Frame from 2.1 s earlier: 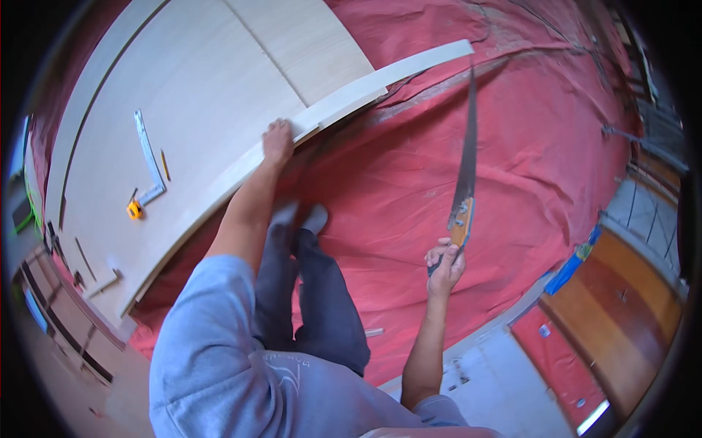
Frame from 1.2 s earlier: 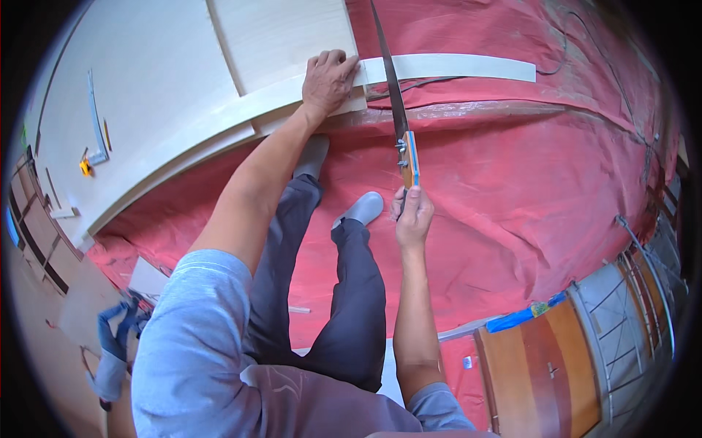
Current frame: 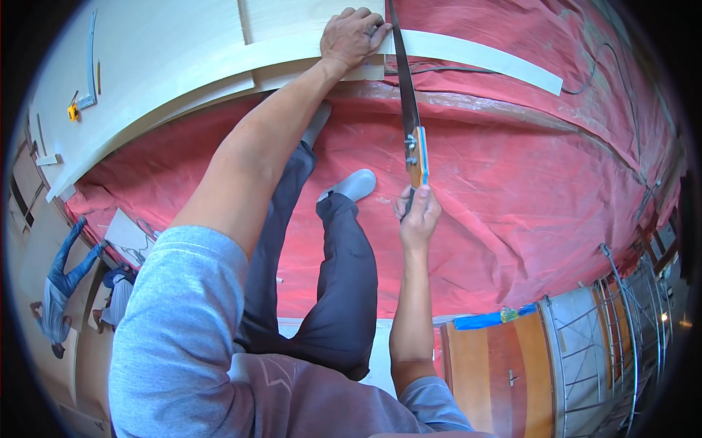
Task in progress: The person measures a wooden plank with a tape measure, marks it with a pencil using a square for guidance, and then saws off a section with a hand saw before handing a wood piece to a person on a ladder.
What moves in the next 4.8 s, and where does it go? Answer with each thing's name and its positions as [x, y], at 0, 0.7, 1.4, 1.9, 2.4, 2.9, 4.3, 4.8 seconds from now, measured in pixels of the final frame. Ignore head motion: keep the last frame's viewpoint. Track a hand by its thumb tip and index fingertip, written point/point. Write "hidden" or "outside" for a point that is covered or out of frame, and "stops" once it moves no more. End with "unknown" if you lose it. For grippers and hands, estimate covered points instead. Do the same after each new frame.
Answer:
hand saw with orange and black handle: [416, 145] [417, 153] [414, 155] [426, 170] [411, 155] [409, 165] [408, 129] [409, 189]
right hand: [426, 186]/[405, 199] [427, 192]/[406, 203] [425, 195]/[403, 204] [433, 214]/[409, 220] [419, 194]/[396, 201] [417, 206]/[396, 218] [418, 172]/[399, 191] [416, 231]/[394, 243]

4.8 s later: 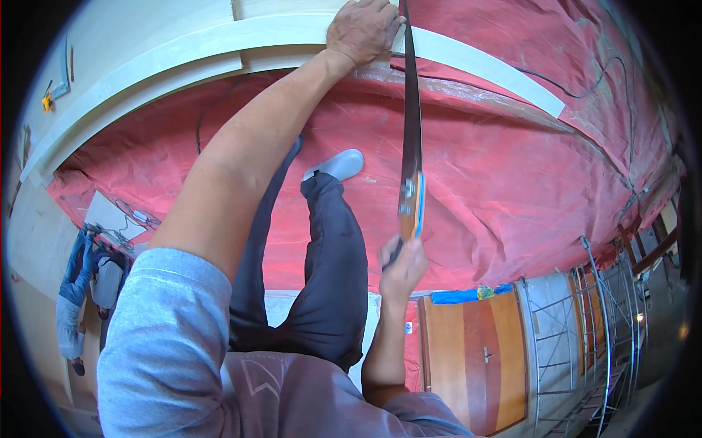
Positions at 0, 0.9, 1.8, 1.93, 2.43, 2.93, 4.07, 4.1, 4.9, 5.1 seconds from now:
hand saw with orange and black handle: [411, 192] [409, 101] [416, 76] [416, 71] [420, 60] [415, 79] [405, 76] [401, 82] [370, 185] [393, 77]
long pale wooden plank: [236, 36] [242, 33] [246, 28] [247, 29] [245, 33] [249, 28] [243, 31] [241, 31] [223, 36] [244, 35]
left hand: [404, 19]/[394, 17] [410, 21]/[399, 20] [418, 21]/[406, 19] [418, 23]/[405, 21] [416, 26]/[403, 22] [421, 26]/[408, 23] [405, 23]/[392, 21] [403, 23]/[390, 22] [388, 11]/[372, 10] [401, 22]/[387, 20]
right hand: [416, 237]/[391, 245] [412, 144]/[391, 158] [416, 113]/[396, 128] [411, 118]/[393, 131] [411, 100]/[393, 114] [406, 114]/[392, 127] [393, 127]/[384, 138] [390, 123]/[382, 134] [367, 222]/[366, 223] [387, 108]/[383, 122]

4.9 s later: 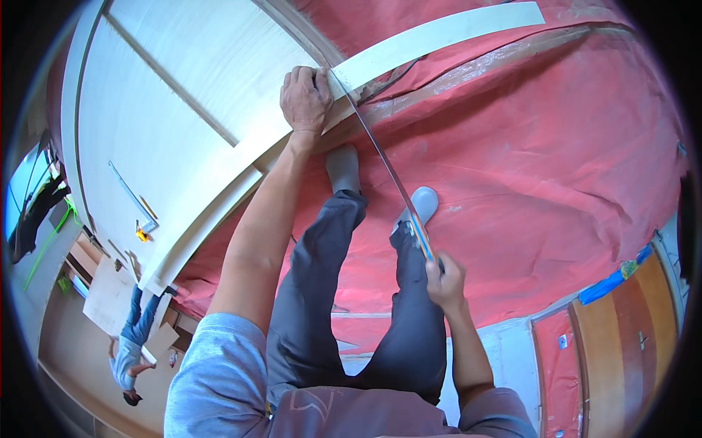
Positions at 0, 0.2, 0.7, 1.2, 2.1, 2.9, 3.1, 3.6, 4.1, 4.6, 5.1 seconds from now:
hand saw with orange and black handle: [415, 221] [372, 116] [374, 112] [368, 110] [371, 102] [370, 96] [419, 209] [401, 175] [403, 168] [320, 93] [188, 105]
long pale wooden plank: [230, 164] [242, 157] [242, 153] [239, 154] [238, 152] [242, 152] [234, 163] stops
left hand: [325, 70]/[316, 78] [341, 68]/[333, 76] [343, 67]/[335, 74] [338, 66]/[331, 72] [345, 64]/[337, 71] [344, 63]/[336, 70] [334, 70]/[328, 76] [330, 69]/[323, 76] [335, 68]/[327, 77] [355, 78]/[346, 72] [352, 69]/[345, 72]
right hand: [424, 258]/[427, 258] [382, 145]/[393, 158] [383, 145]/[393, 156] [381, 141]/[389, 151] [387, 133]/[391, 147] [388, 126]/[393, 142] [427, 231]/[423, 236] [420, 197]/[417, 211] [427, 188]/[421, 205] [367, 135]/[380, 131] [217, 119]/[218, 111]

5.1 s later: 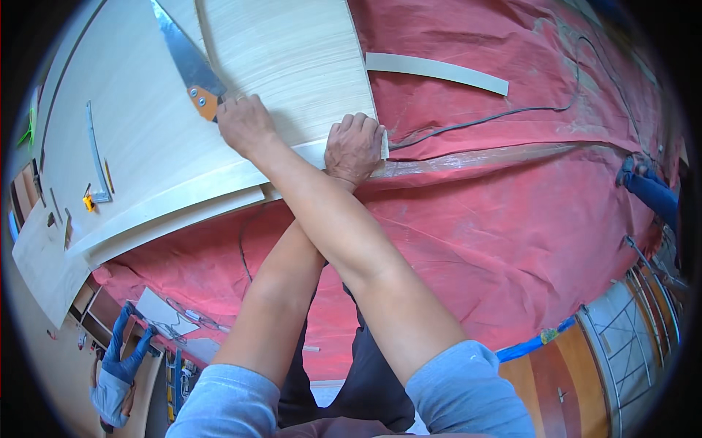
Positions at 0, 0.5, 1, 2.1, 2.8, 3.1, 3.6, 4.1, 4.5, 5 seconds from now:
hand saw with orange and black handle: [200, 93] [185, 104] stops
long pale wooden plank: [225, 178] [205, 190] [175, 207] [142, 165] stops
short pale wood piece: [439, 69] [448, 74] [429, 82] outside outside outside outside outside [99, 412] [84, 384]
left hand: [384, 130]/[375, 130] [404, 156]/[385, 134] [382, 148]/[374, 138] unknown
right hand: [222, 122]/[225, 113] [437, 85]/[433, 59] [447, 100]/[447, 88] outside outside outside/[212, 433] [138, 406]/[134, 395] [96, 396]/[98, 387] [100, 386]/[100, 379] [93, 370]/[92, 361]

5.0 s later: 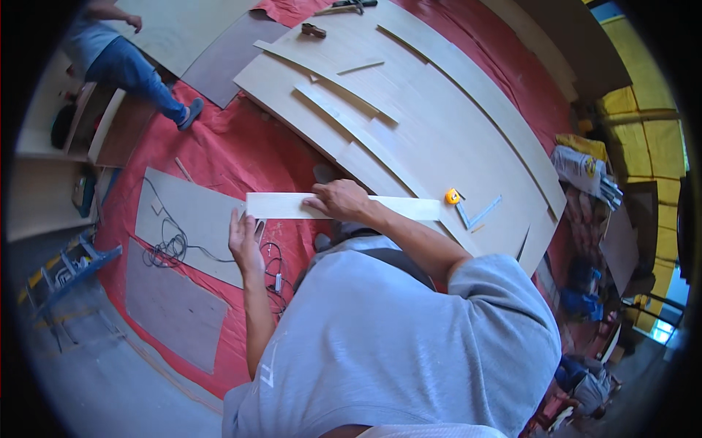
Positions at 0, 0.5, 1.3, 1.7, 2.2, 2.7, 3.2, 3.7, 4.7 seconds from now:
long pale wooden plank: [378, 153] [378, 153] [365, 143] [378, 166] [393, 185] [411, 214] stops
short pale wood piece: [342, 207] [261, 149] [205, 46] [154, 60] [108, 89] [97, 99] [123, 114] [112, 97] hidden
thin pale wooden strip: [329, 79] [329, 79] [329, 79] [329, 79] [329, 79] [322, 78] [309, 84] [342, 107] [459, 266]
left hand: [248, 219]/[246, 208] [180, 177]/[189, 177] [206, 37]/[205, 44] [154, 51]/[147, 61] [109, 69]/[111, 78] [104, 79]/[102, 93] [118, 102]/[119, 108] [169, 80]/[160, 77] [452, 273]/[462, 257]
right hand: [306, 205]/[322, 202] [289, 158]/[273, 128] [335, 106]/[345, 98] [320, 128]/[329, 128] [357, 135]/[367, 133] [369, 112]/[374, 102] [340, 125]/[352, 121] [364, 151]/[380, 146] [461, 344]/[462, 343]

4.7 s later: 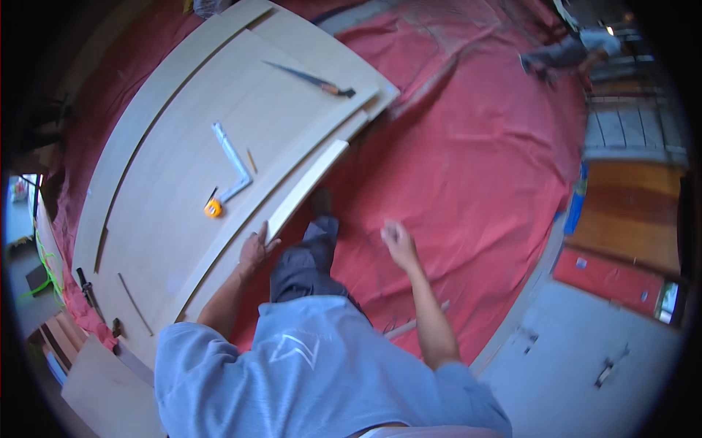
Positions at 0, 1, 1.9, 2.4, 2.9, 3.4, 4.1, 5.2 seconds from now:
hand saw with orange and black handle: [322, 84] [322, 93] [409, 64] [422, 70] [420, 74] [420, 78] [422, 88] [415, 90]
long pale wooden plank: [269, 181] [269, 181] [275, 169] [267, 163] stops
thin pale wooden strip: [274, 224] [358, 129] [335, 151] [337, 147] [336, 138] [343, 122] [335, 131] [345, 119]
left hand: [279, 242]/[263, 221] [361, 130]/[359, 115] [313, 143]/[309, 136] [358, 131]/[353, 119] [364, 119]/[358, 104] [382, 98]/[372, 87] [382, 99]/[374, 93] [383, 81]/[378, 87]
right hand: [383, 234]/[387, 225] [337, 101]/[330, 92] [419, 75]/[421, 79] [429, 83]/[429, 83] [428, 86]/[426, 87] [429, 89]/[425, 93] [433, 97]/[429, 103] [427, 97]/[420, 100]

